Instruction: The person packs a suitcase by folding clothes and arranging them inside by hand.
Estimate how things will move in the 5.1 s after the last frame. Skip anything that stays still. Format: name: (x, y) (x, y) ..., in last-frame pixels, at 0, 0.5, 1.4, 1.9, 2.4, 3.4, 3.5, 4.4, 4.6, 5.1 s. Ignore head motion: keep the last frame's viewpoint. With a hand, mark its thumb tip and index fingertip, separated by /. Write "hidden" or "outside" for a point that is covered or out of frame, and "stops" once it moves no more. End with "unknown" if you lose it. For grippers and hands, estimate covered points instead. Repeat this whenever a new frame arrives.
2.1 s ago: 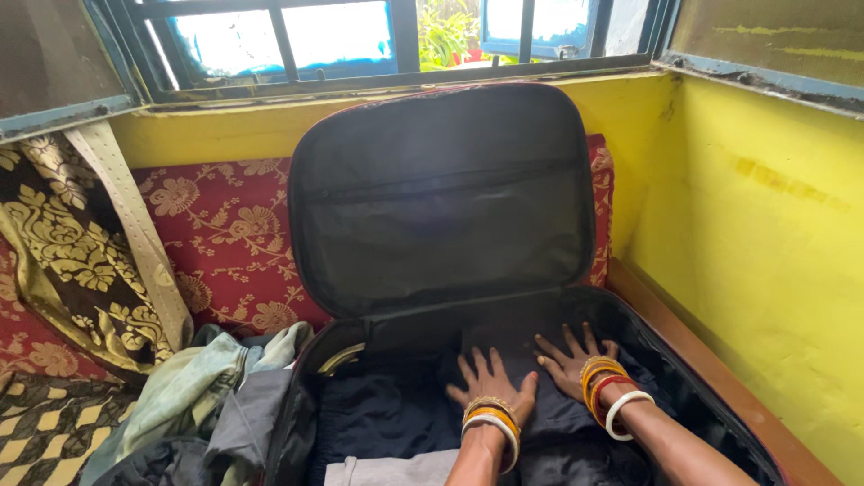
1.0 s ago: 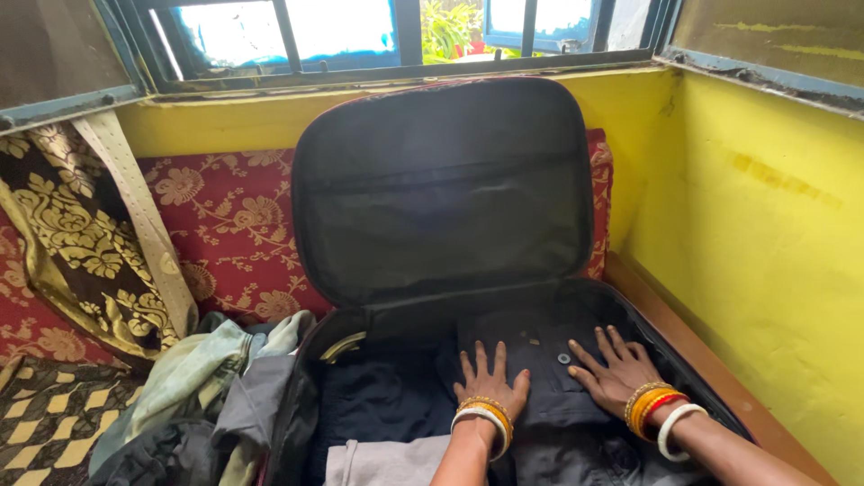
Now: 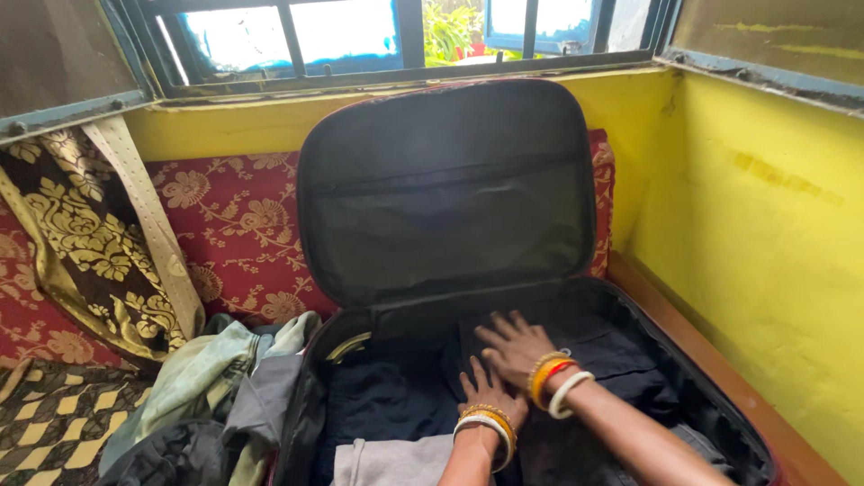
left hand: (529, 388)/(495, 356) (530, 391)/(488, 362) (503, 386)/(469, 375) (529, 384)/(503, 358) (532, 372)/(490, 346) (539, 376)/(523, 344) (539, 375)/(522, 344) (565, 402)/(525, 357) (577, 420)/(521, 360) (565, 395)/(510, 354)
right hand: (492, 360)/(487, 334) (517, 377)/(512, 346) (524, 384)/(528, 353) (529, 381)/(525, 354) (559, 363)/(570, 339) (543, 379)/(534, 354) (541, 365)/(540, 335) (576, 384)/(578, 356) (567, 380)/(571, 354) (543, 380)/(538, 354)

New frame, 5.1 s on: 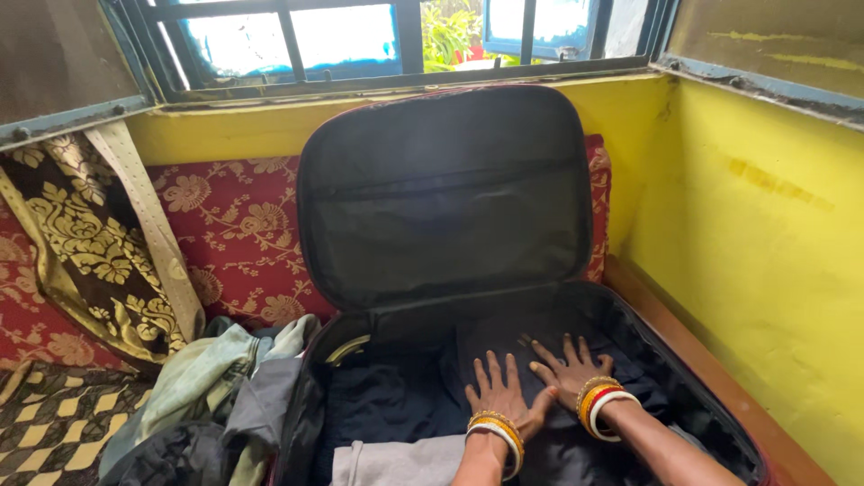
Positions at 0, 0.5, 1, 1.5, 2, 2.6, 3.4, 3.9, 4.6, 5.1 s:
left hand: (558, 395)/(505, 354) (534, 373)/(496, 346) (521, 377)/(490, 350) (518, 375)/(491, 348) (516, 378)/(495, 347) (517, 377)/(490, 348) (578, 431)/(528, 363) (578, 419)/(522, 358) (570, 393)/(531, 351) (568, 396)/(513, 360)
right hand: (538, 380)/(533, 355) (535, 370)/(533, 340) (517, 371)/(510, 341) (514, 361)/(504, 337) (545, 355)/(555, 330) (562, 382)/(559, 354) (566, 400)/(560, 373) (529, 361)/(529, 338) (566, 376)/(567, 347) (564, 375)/(564, 346)

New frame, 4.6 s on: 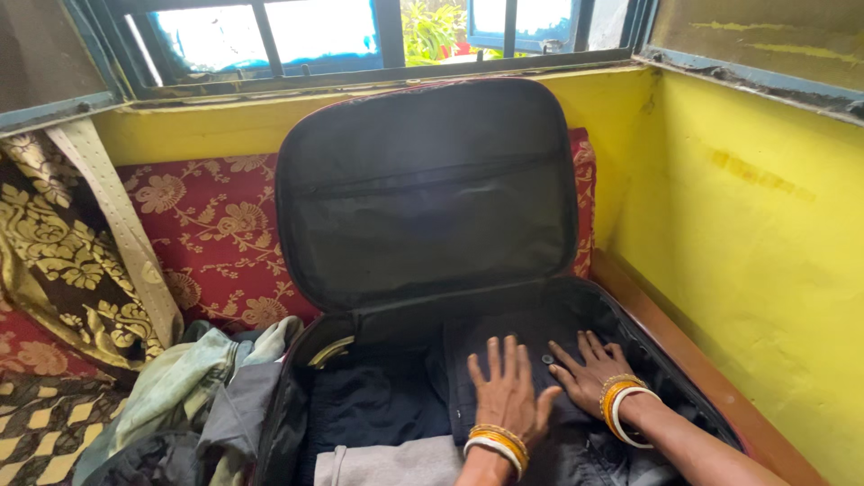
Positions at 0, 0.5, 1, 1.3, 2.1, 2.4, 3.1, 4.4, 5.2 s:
dark grey cargo trousers: (197, 436) (197, 436) (197, 436) (197, 436) (197, 436) (197, 436) (197, 436) outside (214, 383)
left hand: (558, 388)/(518, 347) (555, 392)/(500, 356) (507, 377)/(483, 350) (496, 376)/(470, 352) (472, 404)/(438, 385) (450, 401)/(414, 377) (292, 411)/(257, 385) outside (207, 290)/(182, 287)
right hand: (554, 371)/(554, 342) (552, 370)/(551, 340) (504, 378)/(499, 344) (502, 383)/(494, 356) (488, 396)/(485, 365) (466, 414)/(471, 374) (319, 433)/(308, 392) (173, 475)/(154, 464) (363, 225)/(355, 216)

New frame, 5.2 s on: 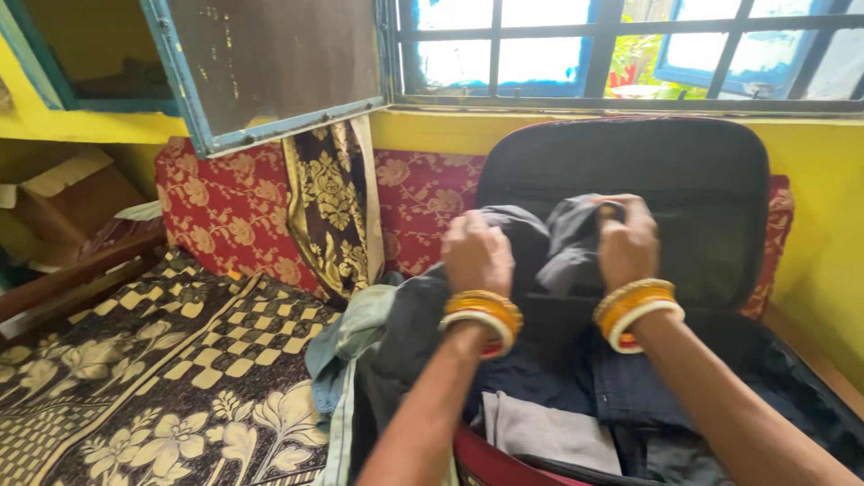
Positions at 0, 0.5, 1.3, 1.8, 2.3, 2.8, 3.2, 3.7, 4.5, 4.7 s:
dark grey cargo trousers: (466, 290) (561, 348) (610, 387) (629, 381) (672, 378) (657, 382) (647, 361) (647, 252) (581, 352) (578, 356)
left hand: (496, 227)/(482, 222) (746, 317)/(720, 287) (606, 409)/(567, 373) (620, 340)/(592, 322) (589, 341)/(559, 359) (572, 340)/(542, 352) (588, 334)/(541, 329) (539, 336)/(531, 343) (530, 360)/(522, 375) (531, 363)/(520, 378)
right hand: (609, 206)/(601, 199) (758, 294)/(748, 283) (643, 447)/(607, 384) (658, 368)/(670, 355) (739, 347)/(757, 342) (692, 449)/(692, 334) (694, 394)/(692, 357) (707, 267)/(687, 264) (667, 344)/(688, 334) (623, 353)/(649, 321)

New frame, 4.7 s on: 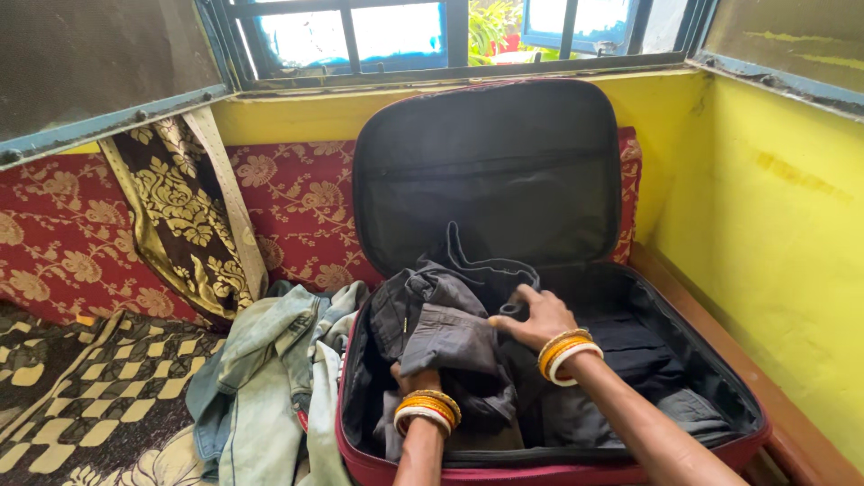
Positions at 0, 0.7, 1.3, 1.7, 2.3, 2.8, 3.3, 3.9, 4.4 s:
dark grey cargo trousers: (450, 335) (501, 337) (492, 340) (497, 336) (493, 337) (490, 336) (489, 319) (502, 357) (500, 358)
left hand: (411, 350)/(405, 368) (402, 272)/(406, 293) (355, 288)/(341, 268) (485, 369)/(481, 340) (494, 366)/(477, 350) (566, 421)/(544, 389) (532, 300)/(535, 289) (547, 398)/(513, 370) (492, 430)/(464, 394)
right hand: (487, 324)/(509, 286) (593, 335)/(620, 305) (633, 348)/(626, 311) (579, 343)/(571, 323) (631, 355)/(627, 323) (648, 295)/(621, 293) (621, 319)/(617, 312) (610, 357)/(601, 344) (623, 387)/(617, 344)

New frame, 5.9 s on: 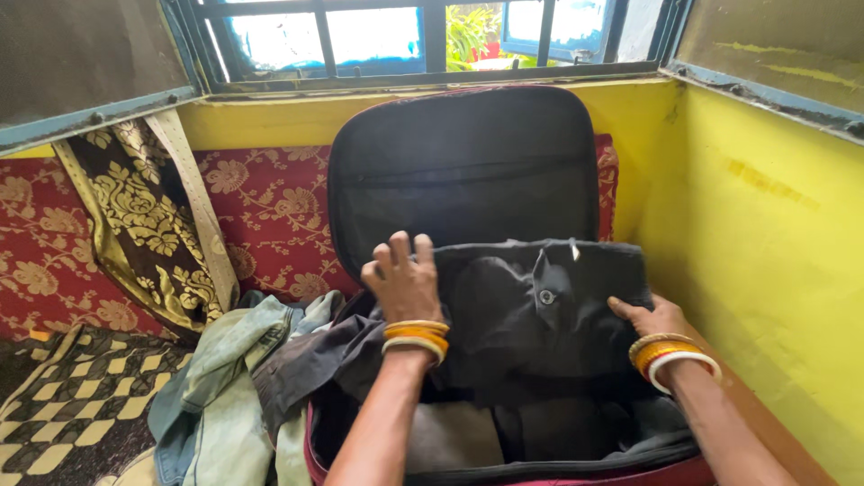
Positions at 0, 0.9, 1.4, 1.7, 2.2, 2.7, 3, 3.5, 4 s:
dark grey cargo trousers: (486, 317) (461, 342) (465, 345) (500, 340) (487, 368) (488, 364) (487, 310) (473, 337) (483, 334)
left hand: (418, 265)/(419, 243) (499, 374)/(484, 348) (520, 378)/(508, 345) (530, 367)/(513, 334) (478, 328)/(472, 334) (447, 375)/(434, 363) (407, 242)/(413, 238) (556, 384)/(516, 328) (535, 389)/(531, 335)
right hand: (611, 302)/(616, 295) (626, 318)/(644, 328) (586, 328)/(587, 336) (676, 318)/(669, 303) (607, 342)/(618, 361) (623, 347)/(643, 367) (643, 345)/(650, 360) (643, 334)/(649, 339) (625, 331)/(623, 308)

